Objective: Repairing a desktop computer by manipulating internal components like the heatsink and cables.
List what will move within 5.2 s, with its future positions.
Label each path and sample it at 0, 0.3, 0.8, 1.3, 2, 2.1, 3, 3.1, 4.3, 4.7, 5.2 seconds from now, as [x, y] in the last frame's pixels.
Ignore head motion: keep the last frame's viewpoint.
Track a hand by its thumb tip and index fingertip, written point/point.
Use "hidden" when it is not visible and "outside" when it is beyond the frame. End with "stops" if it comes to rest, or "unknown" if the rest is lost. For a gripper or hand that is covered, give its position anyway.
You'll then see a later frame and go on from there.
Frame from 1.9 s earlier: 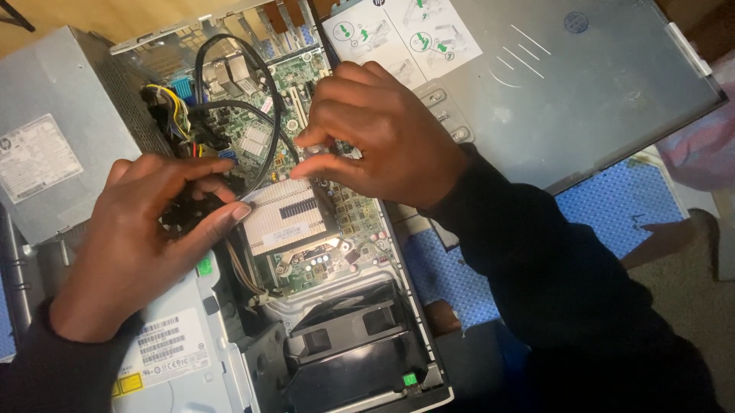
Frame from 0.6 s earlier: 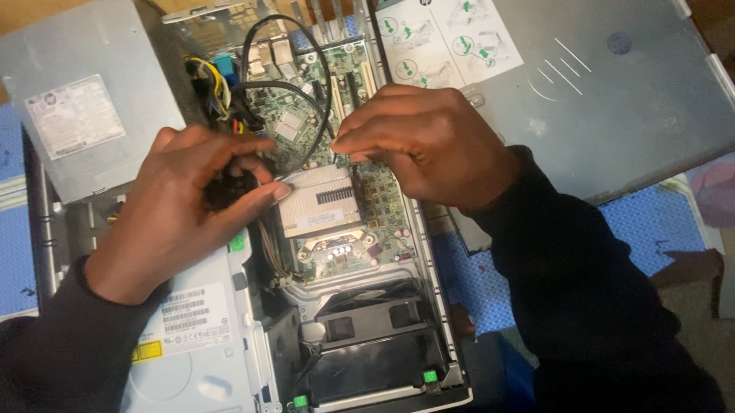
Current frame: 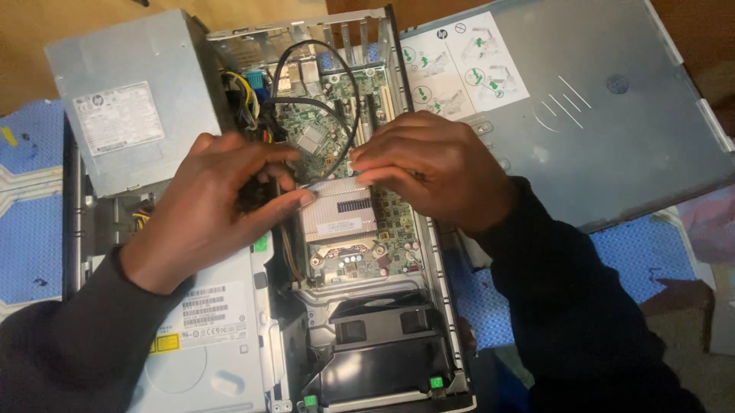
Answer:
small clear-handled screwdriver: [361, 168] [364, 169] [362, 169] [360, 172] [368, 165] [367, 167] [366, 170] [363, 172] [362, 172] [360, 167] [376, 156]
left hand: [303, 211]/[296, 162] [307, 209]/[295, 163] [302, 210]/[290, 165] [305, 209]/[291, 164] [303, 208]/[291, 162] [304, 209]/[292, 163] [304, 207]/[292, 162] [304, 205]/[292, 162] [338, 259]/[324, 166] [332, 246]/[328, 177] [330, 255]/[323, 173]
right hand: [368, 176]/[367, 176] [362, 191]/[370, 168] [363, 184]/[367, 163] [370, 172]/[356, 169] [360, 174]/[371, 147] [362, 187]/[374, 163] [372, 163]/[372, 163] [373, 164]/[367, 162] [369, 173]/[369, 169] [371, 177]/[364, 167] [362, 187]/[378, 157]

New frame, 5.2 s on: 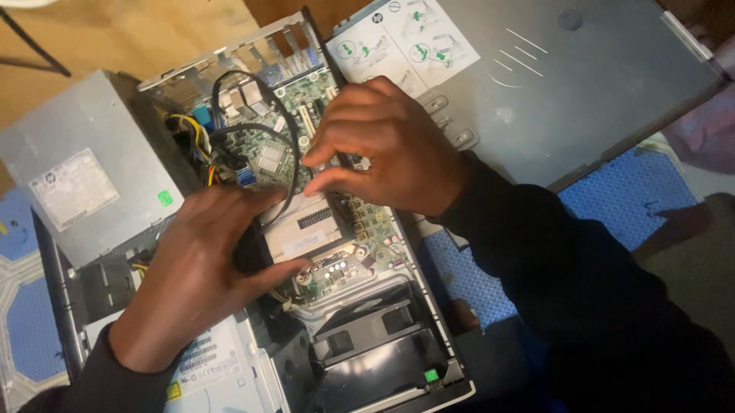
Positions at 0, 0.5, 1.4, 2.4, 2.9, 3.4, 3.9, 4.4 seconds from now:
small clear-handled screwdriver: [319, 168] [310, 181] [306, 162] [308, 177] [304, 186] [307, 182] [306, 183] [314, 177]
left hand: [300, 273]/[275, 194] [295, 275]/[269, 199] [291, 277]/[269, 202] [290, 279]/[262, 204] stops
right hand: [313, 201]/[321, 168] [317, 178]/[308, 180] [303, 176]/[303, 147] [309, 187]/[297, 180] [304, 206]/[297, 185] [327, 160]/[294, 172] [307, 196]/[303, 176] [303, 208]/[314, 179]

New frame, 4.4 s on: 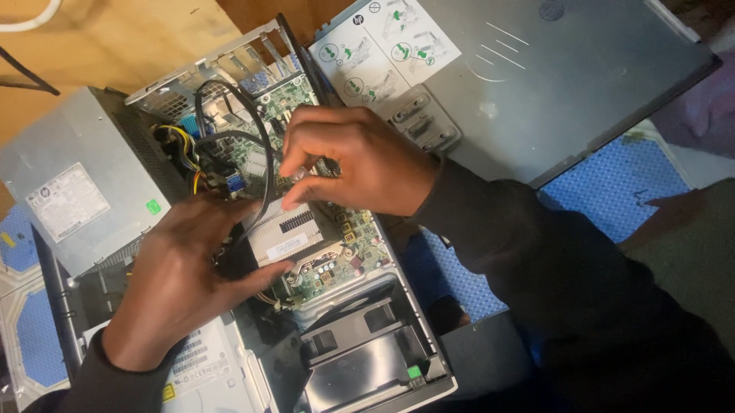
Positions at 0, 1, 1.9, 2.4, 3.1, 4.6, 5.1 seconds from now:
small clear-handled screwdriver: [299, 176] [296, 189] [300, 172] [294, 185] [293, 188] [351, 261] [349, 257]
left hand: [282, 269]/[252, 203] [282, 266]/[252, 206] [282, 271]/[250, 204] [287, 272]/[251, 210] [288, 272]/[253, 208] [279, 289]/[261, 211] [286, 282]/[266, 211]
right hand: [289, 207]/[298, 178] [328, 180]/[283, 193] [302, 172]/[289, 171] [312, 180]/[272, 185] [309, 175]/[278, 186] [357, 277]/[356, 257] [347, 273]/[352, 250]

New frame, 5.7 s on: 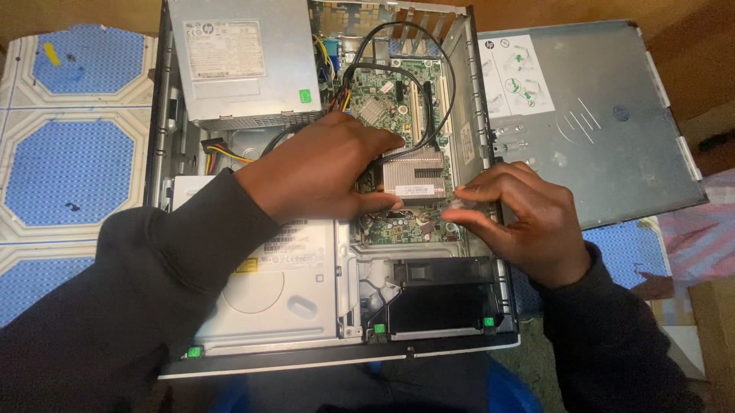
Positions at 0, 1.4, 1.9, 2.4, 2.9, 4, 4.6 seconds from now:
small clear-handled screwdriver: [462, 206] [439, 212] [442, 211] [453, 203] [446, 202] [443, 204] [449, 203]
right hand: [447, 223]/[465, 203] [445, 223]/[436, 204] [475, 217]/[441, 204] [452, 219]/[460, 191] [476, 209]/[445, 195] [475, 221]/[440, 209] [444, 219]/[452, 195]

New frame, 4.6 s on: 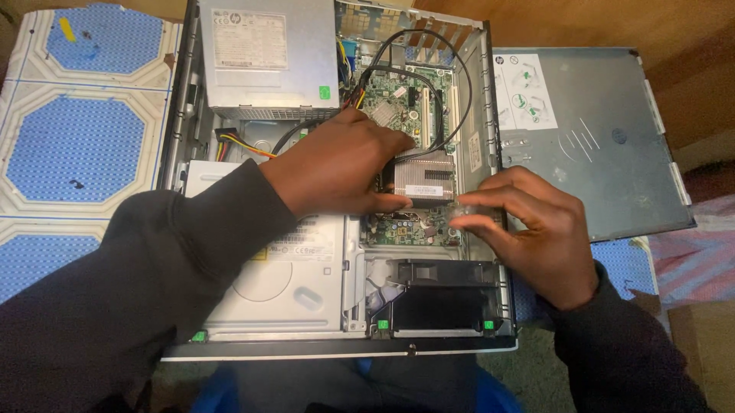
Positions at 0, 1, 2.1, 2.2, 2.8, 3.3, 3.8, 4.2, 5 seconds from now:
right hand: [456, 226]/[465, 203] [457, 224]/[466, 202] [454, 224]/[472, 190] [456, 223]/[475, 195] [462, 221]/[461, 204] [454, 229]/[452, 206] [458, 218]/[478, 200] [465, 222]/[465, 216] [463, 211]/[470, 197]

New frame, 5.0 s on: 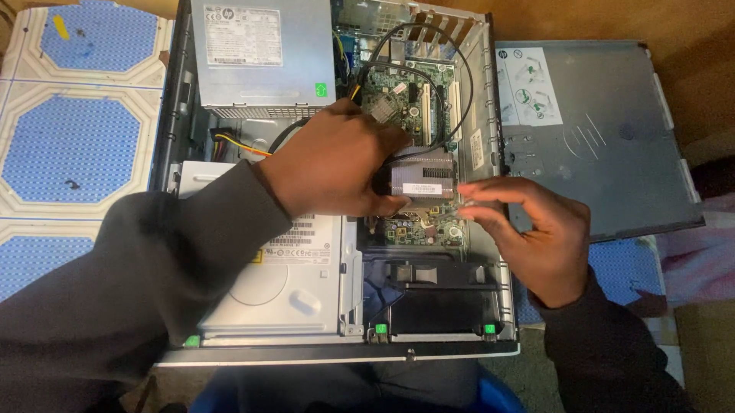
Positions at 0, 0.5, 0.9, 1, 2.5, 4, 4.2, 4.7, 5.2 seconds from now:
small clear-handled screwdriver: [462, 204] [458, 212] [460, 213] [458, 214] [404, 209] [402, 211] [403, 216] [399, 208] [390, 211]
right hand: [466, 209]/[473, 195] [463, 214]/[473, 204] [465, 215]/[477, 206] [466, 217]/[477, 207] [417, 238]/[416, 221] [417, 227]/[415, 215] [405, 242]/[407, 214] [405, 229]/[410, 212] [418, 241]/[394, 230]

